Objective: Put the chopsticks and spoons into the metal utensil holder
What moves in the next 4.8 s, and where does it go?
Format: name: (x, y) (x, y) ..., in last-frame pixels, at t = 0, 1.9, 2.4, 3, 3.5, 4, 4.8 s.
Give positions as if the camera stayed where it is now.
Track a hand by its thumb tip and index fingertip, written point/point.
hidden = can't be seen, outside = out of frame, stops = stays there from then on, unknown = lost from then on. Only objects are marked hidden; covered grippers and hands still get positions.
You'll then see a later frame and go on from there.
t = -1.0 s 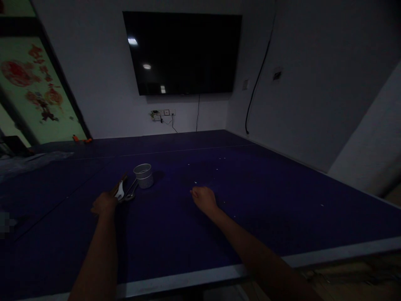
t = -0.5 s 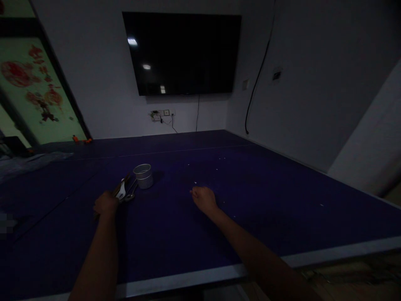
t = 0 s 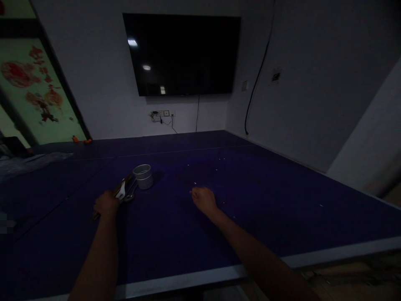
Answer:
bundle of wooden chopsticks: hidden hidden hidden (88, 170) (178, 171) (181, 178) (181, 182)
right hand: (192, 193)/(194, 199) (192, 193)/(194, 199) (191, 194)/(194, 199) (190, 192)/(193, 198) (186, 191)/(181, 178) (186, 189)/(181, 184) (187, 191)/(182, 182)

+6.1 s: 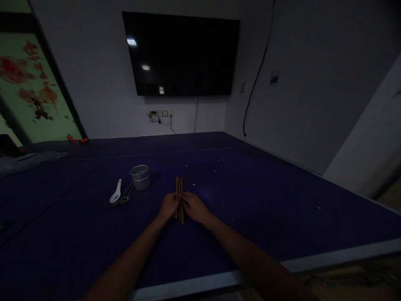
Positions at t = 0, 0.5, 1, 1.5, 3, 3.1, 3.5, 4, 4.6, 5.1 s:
left hand: (181, 195)/(183, 201) (174, 197)/(174, 201) (177, 198)/(176, 198) stops

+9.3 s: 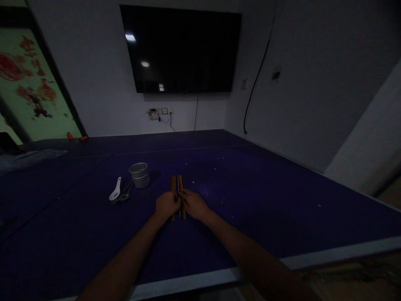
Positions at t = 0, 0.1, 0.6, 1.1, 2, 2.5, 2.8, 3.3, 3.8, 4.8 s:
left hand: (179, 198)/(176, 201) (180, 198)/(176, 202) (180, 196)/(175, 201) (181, 196)/(177, 202) (174, 194)/(170, 198) (175, 194)/(173, 198) (176, 195)/(173, 198) (178, 195)/(173, 197) (178, 194)/(173, 196) (123, 184)/(118, 184)

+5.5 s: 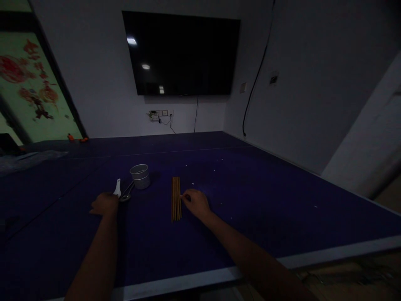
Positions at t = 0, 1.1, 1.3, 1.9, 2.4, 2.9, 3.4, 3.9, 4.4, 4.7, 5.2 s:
white soup spoon: (117, 190) (184, 187) (184, 188) (185, 188) (186, 193) (185, 193) stops
left hand: (115, 196)/(112, 196) (178, 192)/(180, 189) (182, 195)/(184, 189) (183, 197)/(181, 193) (189, 205)/(190, 196) (190, 205)/(189, 204) (189, 209)/(188, 209) (188, 207)/(189, 208) (178, 196)/(177, 197) (131, 181)/(127, 180) (124, 193)/(121, 197)
right hand: (181, 196)/(182, 199) (183, 191)/(182, 188) (184, 191)/(181, 188) (187, 190)/(185, 189) (190, 194)/(188, 193) (189, 196)/(187, 194) (190, 195)/(183, 192) stops

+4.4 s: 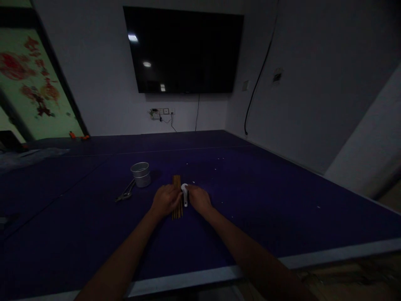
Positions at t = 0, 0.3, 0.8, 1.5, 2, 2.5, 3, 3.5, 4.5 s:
long metal spoon: (126, 190) (126, 189) (127, 188) (111, 172) (187, 180) (185, 189) (195, 179) (195, 192) (192, 192)
left hand: (179, 194)/(178, 195) (132, 178)/(128, 178) (125, 191)/(122, 194) (109, 181)/(108, 181) (177, 190)/(177, 189) (182, 194)/(179, 183) (184, 197)/(185, 193) (186, 204)/(191, 201) (187, 205)/(192, 200)
right hand: (190, 193)/(183, 188) (190, 193)/(183, 187) (189, 193)/(181, 189) (188, 194)/(182, 188) (185, 190)/(182, 182) (188, 188)/(186, 187) (194, 181)/(192, 182) (193, 188)/(191, 191) (194, 191)/(194, 194)

